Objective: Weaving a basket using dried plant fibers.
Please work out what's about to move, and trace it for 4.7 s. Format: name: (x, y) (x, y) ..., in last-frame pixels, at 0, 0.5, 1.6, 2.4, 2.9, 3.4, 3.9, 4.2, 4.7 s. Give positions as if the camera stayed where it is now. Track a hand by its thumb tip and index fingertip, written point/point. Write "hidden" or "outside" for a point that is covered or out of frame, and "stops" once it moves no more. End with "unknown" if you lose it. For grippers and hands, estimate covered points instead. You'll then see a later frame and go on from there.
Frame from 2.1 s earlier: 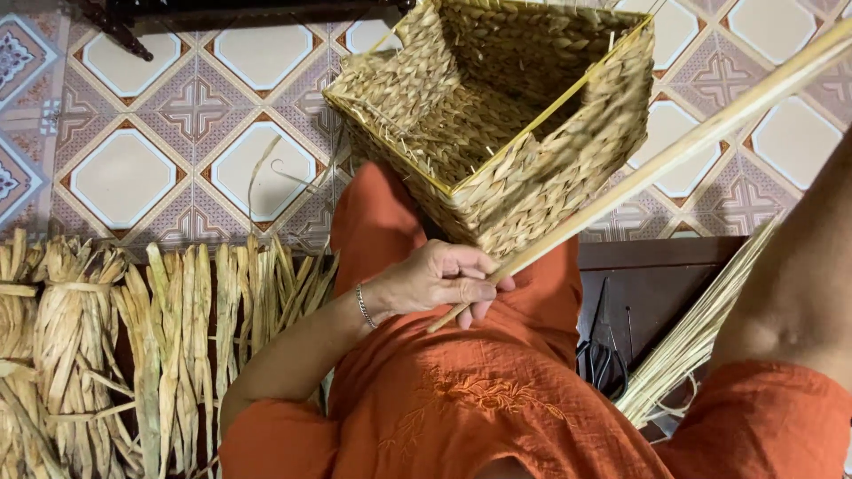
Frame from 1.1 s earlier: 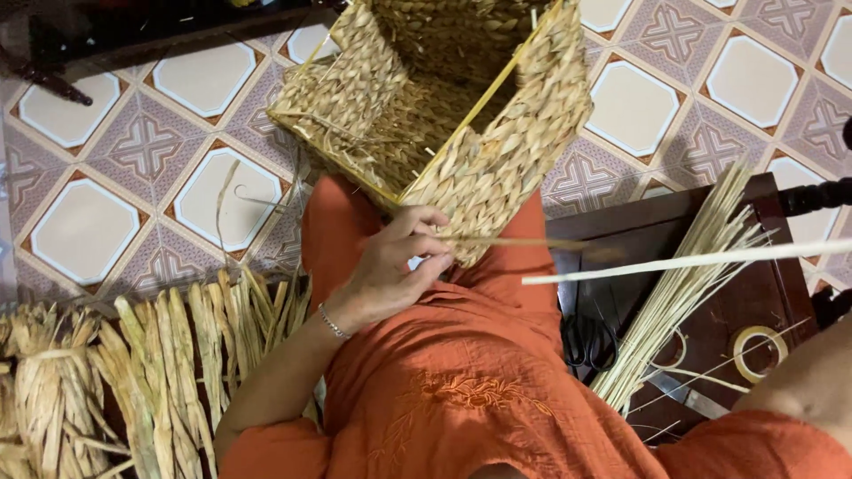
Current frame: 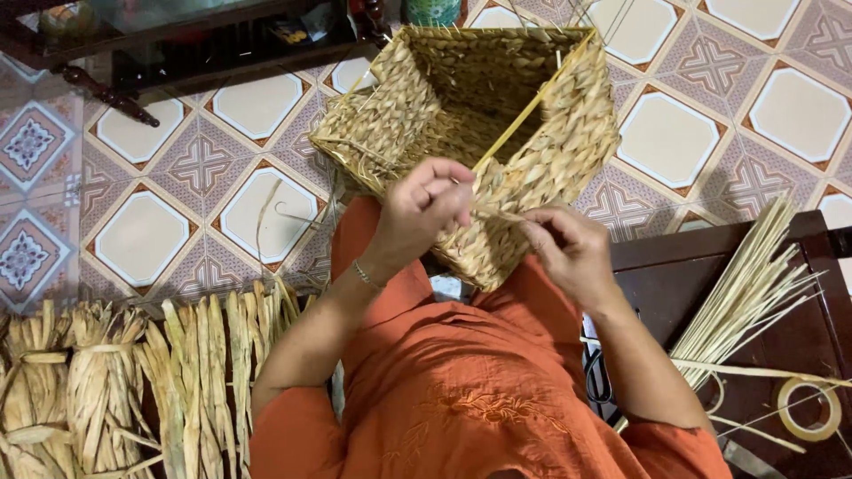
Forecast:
tan dried fiber strip: (513, 218) (548, 199) (592, 212) (460, 266) (367, 171) (338, 109) (321, 109) (327, 121) (392, 90)
left hand: (458, 193)/(468, 180) (470, 166)/(473, 160) (488, 169)/(484, 170) (458, 166)/(476, 172) (361, 114)/(370, 108) (257, 89)/(249, 70) (266, 95)/(259, 60) (233, 96)/(230, 100) (388, 105)/(422, 123)
right hand: (526, 225)/(524, 220) (561, 203)/(555, 206) (600, 211)/(599, 216) (482, 188)/(493, 179) (494, 182)/(500, 178) (517, 167)/(520, 161) (528, 182)/(534, 173) (525, 184)/(522, 173) (501, 185)/(511, 174)

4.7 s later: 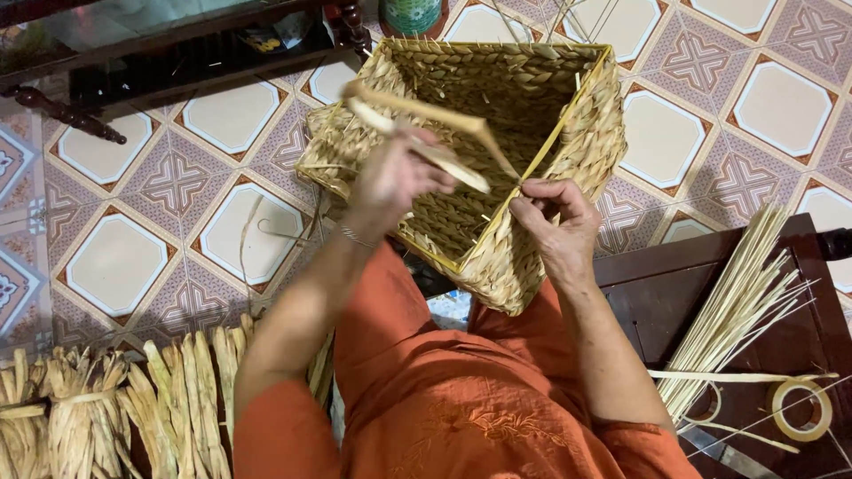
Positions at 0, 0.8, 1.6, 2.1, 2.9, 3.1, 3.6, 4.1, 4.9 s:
tan dried fiber strip: (399, 106) (435, 92) (464, 113) (566, 258) (542, 236) (533, 231) (558, 245) (495, 222) (328, 128)
left hand: (396, 123)/(431, 139) (503, 195)/(503, 182) (513, 184)/(506, 181) (511, 191)/(509, 184) (511, 186)/(505, 193) (503, 196)/(494, 209) (511, 209)/(504, 194) (470, 152)/(488, 178) (251, 83)/(174, 73)
right hand: (516, 201)/(527, 190) (519, 197)/(539, 186) (547, 226)/(551, 226) (662, 347)/(665, 356) (549, 242)/(540, 227) (536, 233)/(543, 242) (574, 251)/(565, 258) (515, 192)/(524, 182) (509, 210)/(527, 198)

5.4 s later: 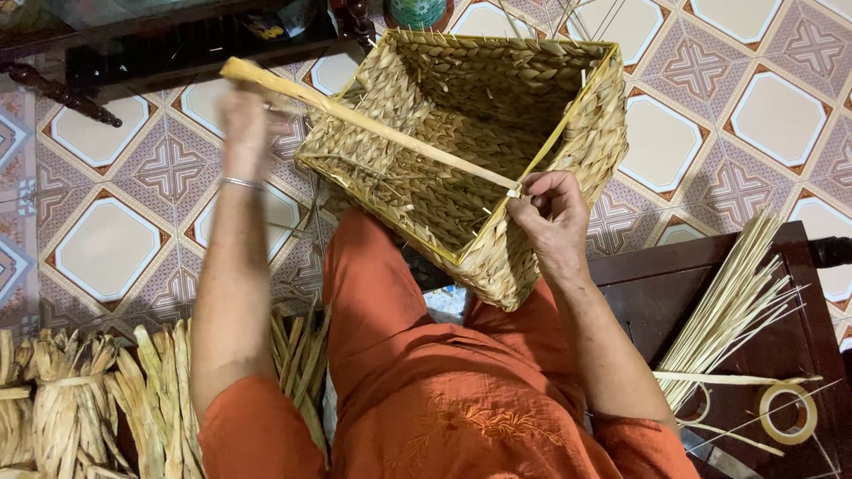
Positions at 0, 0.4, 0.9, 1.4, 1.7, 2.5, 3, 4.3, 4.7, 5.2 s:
tan dried fiber strip: (353, 118) (436, 122) (450, 101) (442, 109) (454, 131) (573, 285) (549, 257) (422, 195) (371, 140) (329, 131)
left hand: (244, 72)/(272, 89) (488, 176)/(487, 177) (498, 186)/(492, 170) (498, 181)/(492, 182) (501, 185)/(502, 175) (507, 191)/(511, 177) (518, 186)/(513, 192) (428, 157)/(445, 159) (299, 103)/(295, 91) (276, 122)/(256, 67)
right hand: (514, 204)/(533, 192) (511, 202)/(532, 191) (515, 199)/(533, 187) (515, 200)/(531, 190) (514, 206)/(522, 196) (641, 381)/(642, 381) (561, 274)/(557, 254) (526, 206)/(532, 193) (501, 237)/(507, 205) (486, 253)/(509, 211)

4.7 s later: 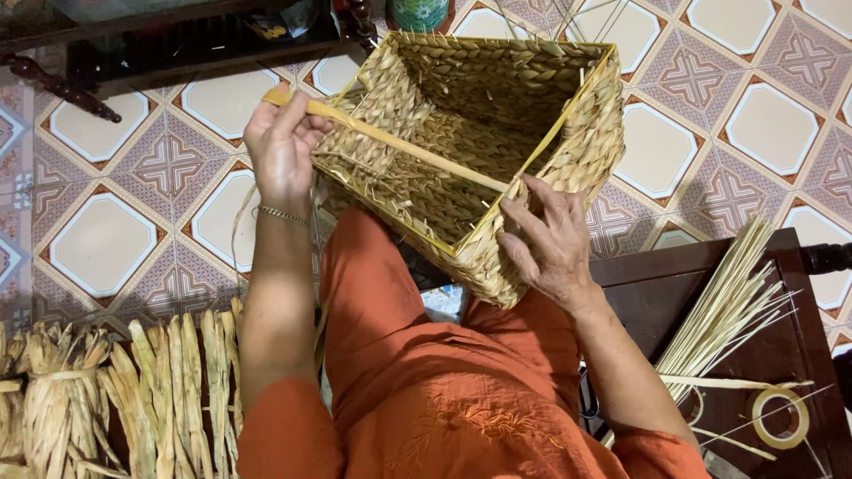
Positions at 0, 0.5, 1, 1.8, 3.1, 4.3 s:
tan dried fiber strip: (373, 133) (331, 124) (428, 140) (451, 136) (551, 297) (473, 283)
left hand: (302, 95)/(298, 84) (277, 114)/(260, 58) (419, 119)/(446, 150) (497, 190)/(503, 169) (507, 193)/(509, 189) (494, 201)/(498, 188)
right hand: (499, 233)/(505, 201) (484, 248)/(507, 207) (486, 246)/(513, 201) (509, 214)/(521, 205) (603, 394)/(614, 396) (541, 248)/(520, 257)

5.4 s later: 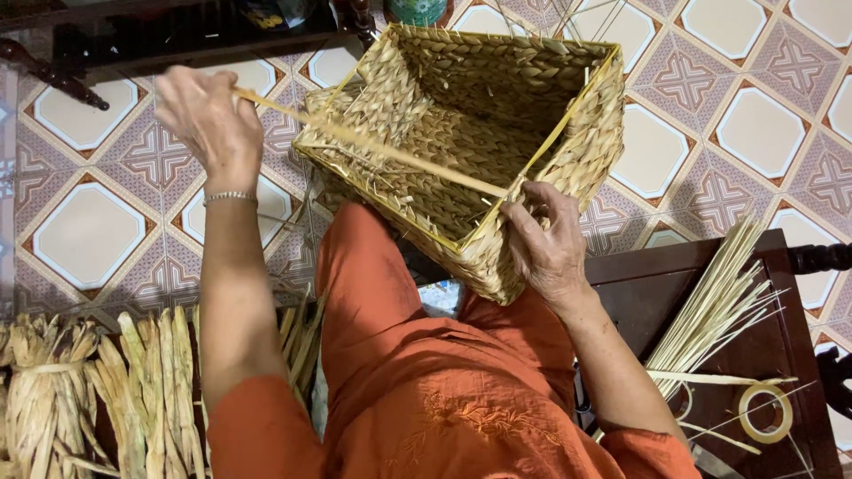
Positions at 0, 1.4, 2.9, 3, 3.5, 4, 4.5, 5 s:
tan dried fiber strip: (359, 140) (469, 92) (542, 289) (541, 284) (519, 259) (460, 288) (414, 153) (363, 125)
left hand: (277, 99)/(267, 72) (497, 192)/(493, 169) (492, 202)/(494, 206) (504, 213)/(498, 204) (502, 215)/(496, 216) (499, 212)/(490, 214) (404, 130)/(415, 138) (311, 85)/(232, 58)
right hand: (506, 219)/(506, 204) (503, 216)/(518, 200) (581, 373)/(590, 339) (565, 328)/(556, 301) (521, 289)/(529, 302) (518, 305)/(495, 299) (505, 235)/(506, 212) (502, 240)/(497, 219)

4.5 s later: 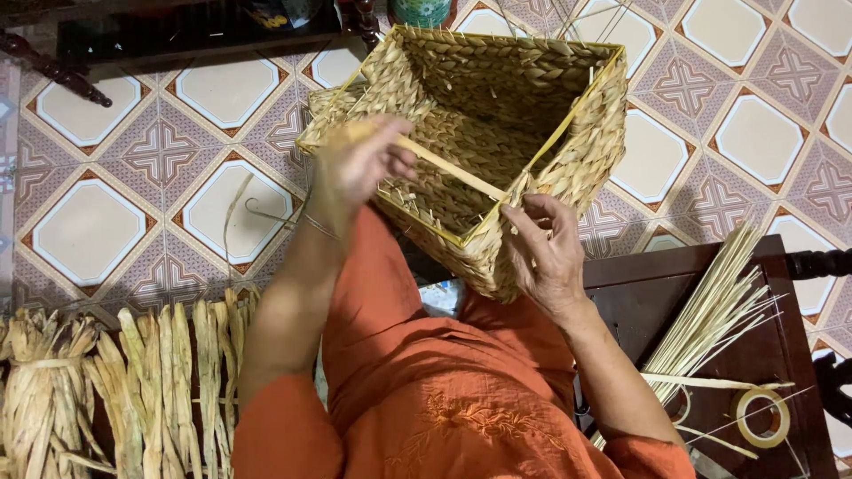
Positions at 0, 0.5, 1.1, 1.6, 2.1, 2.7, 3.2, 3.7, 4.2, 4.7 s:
tan dried fiber strip: (413, 149) (362, 121) (419, 128) (435, 118) (446, 132) (479, 103) (439, 134) (500, 235) (543, 303) (533, 285)
left hand: (402, 126)/(414, 135) (310, 81)/(231, 54) (408, 126)/(425, 138) (459, 179)/(463, 172) (476, 203)/(478, 184) (488, 210)/(484, 194) (483, 199)/(487, 198) (494, 207)/(494, 200) (497, 211)/(502, 200) (497, 225)/(494, 209)
right hand: (502, 231)/(503, 208) (499, 236)/(494, 215) (499, 233)/(497, 218) (520, 234)/(501, 215) (523, 239)/(507, 209) (514, 234)/(510, 214) (498, 221)/(511, 219) (563, 294)/(562, 299) (589, 403)/(594, 400) (542, 264)/(529, 252)

